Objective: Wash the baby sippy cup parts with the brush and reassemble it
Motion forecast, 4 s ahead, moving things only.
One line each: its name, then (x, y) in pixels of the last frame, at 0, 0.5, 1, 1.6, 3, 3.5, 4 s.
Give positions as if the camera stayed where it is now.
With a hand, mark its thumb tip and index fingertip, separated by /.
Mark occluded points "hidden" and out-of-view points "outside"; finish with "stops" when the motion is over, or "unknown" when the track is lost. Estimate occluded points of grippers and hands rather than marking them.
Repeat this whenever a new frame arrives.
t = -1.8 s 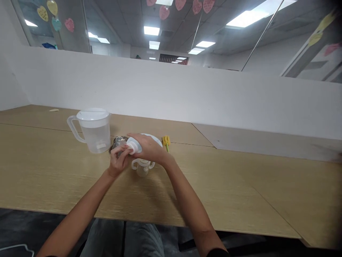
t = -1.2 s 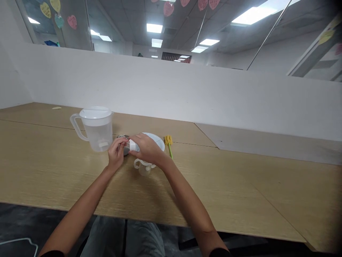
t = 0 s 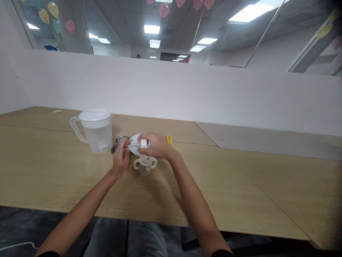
white screw collar ring: (144, 144) (143, 147) (146, 158) (145, 158) (144, 154) (146, 155) (146, 157)
clear nipple with straw: (136, 145) (139, 148) (146, 153) hidden hidden hidden hidden
left hand: (129, 151)/(128, 139) (147, 166)/(146, 155) (148, 166)/(141, 144) (147, 165)/(143, 153) (150, 168)/(144, 150) (153, 169)/(146, 151) (145, 165)/(142, 151)
right hand: (139, 149)/(138, 145) (138, 152)/(138, 148) (150, 154)/(145, 153) (139, 148)/(147, 147) (143, 155)/(144, 148) (144, 161)/(144, 151) (140, 156)/(145, 148)

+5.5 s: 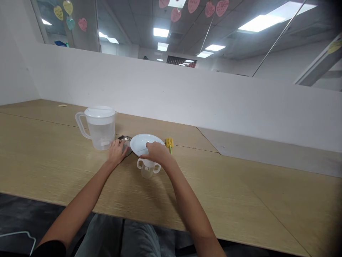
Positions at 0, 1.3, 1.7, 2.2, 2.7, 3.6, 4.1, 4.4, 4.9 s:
clear dome cap: (122, 145) (148, 148) (150, 153) (150, 155) (150, 154) (152, 153) stops
left hand: (128, 147)/(126, 141) (147, 167)/(141, 145) (148, 166)/(142, 144) (149, 166)/(150, 156) (149, 165)/(150, 158) (150, 169)/(148, 150) (151, 172)/(147, 149) stops
right hand: (140, 156)/(148, 149) (152, 155)/(144, 144) (153, 159)/(146, 149) (153, 165)/(147, 151) (153, 165)/(148, 151) (151, 166)/(149, 151) (150, 160)/(149, 151) stops

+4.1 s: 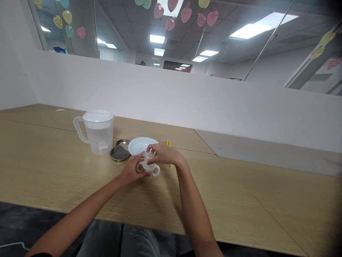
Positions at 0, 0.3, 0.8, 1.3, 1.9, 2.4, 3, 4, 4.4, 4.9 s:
clear dome cap: (150, 156) (150, 156) (150, 155) (150, 155) (150, 155) (150, 154) (153, 146) hidden hidden hidden
right hand: (148, 163)/(147, 154) (148, 163)/(147, 154) (148, 162)/(147, 153) (148, 163)/(146, 154) (149, 162)/(147, 154) (150, 162)/(145, 153) (153, 148)/(152, 142) (144, 149)/(150, 157) (145, 163)/(147, 157) (147, 153)/(151, 153)

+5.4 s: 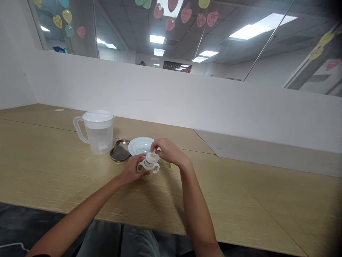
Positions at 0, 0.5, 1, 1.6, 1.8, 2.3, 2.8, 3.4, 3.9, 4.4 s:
white screw collar ring: (152, 157) (159, 138) (151, 147) (145, 147) (145, 148) (149, 148) (134, 150) (130, 151) (125, 147) (134, 150)
clear nipple with straw: (153, 153) (158, 139) (151, 147) (148, 147) (148, 148) (151, 146) (138, 147) (132, 150) (150, 140) (149, 146)
left hand: (149, 173)/(147, 155) (149, 173)/(147, 155) (142, 163)/(145, 154) (139, 159)/(142, 152) (138, 158)/(142, 152) (137, 157)/(140, 150) (137, 155)/(133, 144) (134, 155)/(132, 146) (127, 149)/(125, 142) (136, 152)/(134, 145)
right hand: (157, 151)/(152, 154) (167, 133)/(163, 131) (154, 140)/(153, 140) (150, 143)/(149, 148) (150, 144)/(150, 150) (154, 143)/(153, 146) (139, 149)/(137, 145) (134, 151)/(132, 150) (149, 141)/(148, 138) (152, 145)/(153, 144)

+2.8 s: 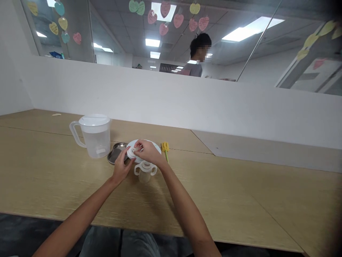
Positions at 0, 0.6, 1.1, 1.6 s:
white screw collar ring: (131, 153) (127, 155) (122, 150) (131, 153)
clear nipple with straw: (135, 150) (129, 153) (147, 143) (146, 149)
left hand: (134, 158)/(130, 147) (131, 158)/(129, 149) (124, 152)/(122, 146) (133, 155)/(131, 148)
right hand: (136, 152)/(134, 148) (131, 154)/(129, 153) (145, 143)/(145, 141) (149, 148)/(150, 146)

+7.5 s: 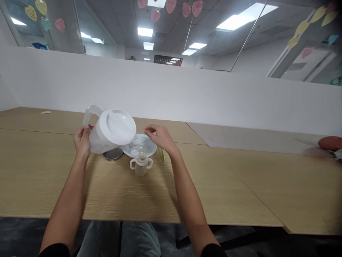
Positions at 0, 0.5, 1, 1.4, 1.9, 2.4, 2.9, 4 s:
clear plastic pitcher with white lid: (110, 132) (118, 142) (92, 128) (91, 131) (91, 133) stops
yellow sponge brush with green handle: (163, 154) (163, 154) (163, 154) (163, 154) (163, 154) (163, 154) (162, 142) (164, 145)
left hand: (88, 126)/(91, 127) (99, 129)/(101, 128) (76, 136)/(81, 137) (71, 142)/(74, 142) (74, 144)/(78, 145) (71, 143)/(67, 139) (133, 144)/(133, 146) (137, 148)/(135, 151)
right hand: (146, 131)/(144, 131) (147, 140)/(145, 139) (147, 134)/(146, 134) (147, 134)/(145, 136) (147, 135)/(146, 136) (152, 133)/(151, 135) (162, 146)/(159, 147) (163, 154)/(163, 150)

